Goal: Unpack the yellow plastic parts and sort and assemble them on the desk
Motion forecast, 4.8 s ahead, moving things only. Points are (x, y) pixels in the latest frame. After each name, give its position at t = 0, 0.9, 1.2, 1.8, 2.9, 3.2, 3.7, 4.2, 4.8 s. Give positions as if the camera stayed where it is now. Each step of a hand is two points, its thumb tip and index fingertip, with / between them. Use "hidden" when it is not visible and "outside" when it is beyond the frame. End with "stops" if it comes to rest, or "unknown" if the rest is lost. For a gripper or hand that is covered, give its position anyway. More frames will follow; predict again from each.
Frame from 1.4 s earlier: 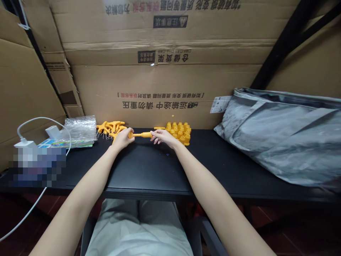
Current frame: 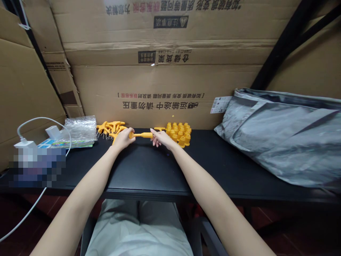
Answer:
yellow T-handle corkscrew: (133, 135) (134, 135) (134, 134) (132, 134) (155, 127) stops
yellow plastic sleeve: (148, 135) (149, 136) (149, 135) (145, 134) (157, 134) stops
yellow plastic sleeve: hidden hidden hidden hidden hidden hidden hidden (166, 136) (159, 142)
left hand: (132, 138)/(134, 134) (134, 137)/(135, 134) (134, 137)/(135, 134) (131, 136)/(132, 133) (132, 134)/(134, 130) (133, 135)/(135, 131) (133, 135)/(135, 132) (132, 135)/(134, 132) (127, 133)/(129, 133)
right hand: (150, 129)/(152, 141) (151, 128)/(153, 141) (152, 129)/(153, 140) (148, 130)/(147, 132) (158, 135)/(156, 131) (158, 137)/(156, 130) (159, 136)/(157, 128) (162, 130)/(161, 127) (159, 137)/(157, 134)

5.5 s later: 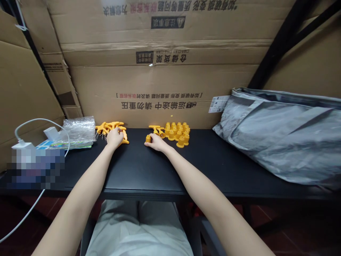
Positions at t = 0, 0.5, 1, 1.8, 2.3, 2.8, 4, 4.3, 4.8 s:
yellow T-handle corkscrew: (123, 133) (125, 139) (127, 143) (134, 143) (134, 143) (134, 136) stops
left hand: (121, 133)/(122, 132) (123, 144)/(125, 141) (122, 145)/(127, 140) (131, 145)/(134, 142) (131, 145)/(134, 143) (133, 139)/(135, 134) stops
right hand: (146, 144)/(149, 141) (145, 144)/(149, 141) (145, 144)/(149, 141) (147, 142)/(149, 140) (159, 144)/(153, 143) (149, 140)/(145, 136) (149, 130)/(150, 140) stops

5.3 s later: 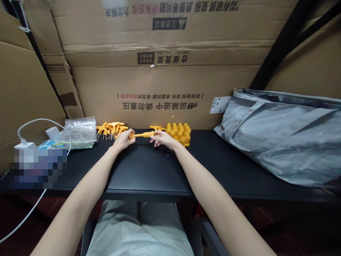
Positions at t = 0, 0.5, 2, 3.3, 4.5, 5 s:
yellow T-handle corkscrew: (134, 136) (135, 136) (134, 135) (134, 135) (155, 116) (151, 127)
yellow plastic sleeve: (149, 134) (148, 136) (148, 135) (148, 134) (165, 123) (154, 133)
left hand: (134, 138)/(134, 135) (134, 140)/(135, 136) (135, 138)/(135, 135) (134, 138)/(135, 134) (135, 136)/(135, 126) (131, 136)/(133, 135)
right hand: (149, 136)/(150, 136) (148, 135)/(150, 134) (150, 134)/(148, 136) (149, 129)/(150, 137) (164, 120)/(167, 122) (153, 135)/(153, 130)

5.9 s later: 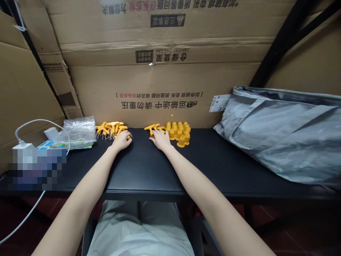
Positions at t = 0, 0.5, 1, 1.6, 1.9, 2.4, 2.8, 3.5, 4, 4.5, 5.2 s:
yellow T-handle corkscrew: hidden (126, 136) (125, 136) (123, 137) (128, 137) (128, 136) (133, 135) stops
yellow plastic sleeve: hidden hidden (170, 138) (148, 141) (148, 140) (145, 139) (145, 136) (147, 136) stops
left hand: (130, 138)/(132, 140) (129, 141)/(132, 141) (122, 141)/(123, 139) (123, 136)/(122, 136) (126, 131)/(125, 135) (125, 130)/(124, 134) (132, 132)/(130, 127) (133, 138)/(134, 135) stops
right hand: (150, 137)/(151, 131) (166, 129)/(165, 127) (169, 132)/(169, 129) (144, 147)/(148, 144) (146, 144)/(148, 141) (145, 142)/(143, 138) (145, 139)/(142, 133) (147, 139)/(143, 133) (148, 142)/(144, 131) (147, 132)/(148, 134) (152, 125)/(151, 140)

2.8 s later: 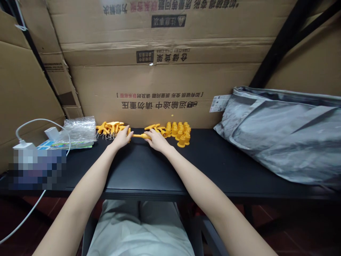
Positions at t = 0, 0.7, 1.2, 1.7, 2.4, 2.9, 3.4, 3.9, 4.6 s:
left hand: (133, 132)/(130, 127) (134, 138)/(135, 135) (134, 140)/(134, 137) (134, 139)/(135, 136) (133, 139)/(134, 135) (133, 138)/(134, 134) (132, 138)/(133, 134) (132, 138)/(133, 134) (135, 138)/(134, 127)
right hand: (146, 139)/(143, 133) (148, 139)/(143, 133) (148, 142)/(144, 131) (148, 132)/(149, 134) (152, 124)/(151, 140) (150, 128)/(152, 138) (148, 133)/(149, 136) (150, 128)/(150, 136) (148, 132)/(151, 130)

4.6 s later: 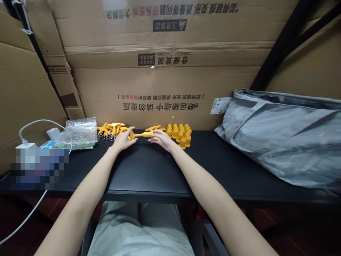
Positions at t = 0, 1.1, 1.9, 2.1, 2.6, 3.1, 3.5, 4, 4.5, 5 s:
yellow T-handle corkscrew: (134, 135) (144, 131) stops
yellow T-handle corkscrew: hidden hidden hidden hidden hidden (127, 137) (128, 140) (122, 130) (125, 132) (134, 141)
yellow plastic sleeve: (183, 143) (183, 143) (182, 145) (181, 145) (171, 146) (166, 144) (166, 143) (161, 142) (157, 141) (155, 144)
left hand: (136, 139)/(135, 128) (133, 138)/(135, 136) (133, 138)/(135, 138) (132, 138)/(135, 138) (132, 138)/(134, 138) (125, 140)/(128, 137) (123, 141)/(126, 140) (125, 133)/(124, 126) (127, 129)/(123, 123) (134, 143)/(135, 138)
right hand: (149, 133)/(152, 132) (152, 141)/(149, 131) (168, 135)/(168, 131) (176, 136)/(174, 130) (170, 143)/(166, 142) (163, 143)/(162, 139) (162, 142)/(167, 137) (158, 147)/(161, 143) (159, 145)/(157, 141) (157, 146)/(155, 145)

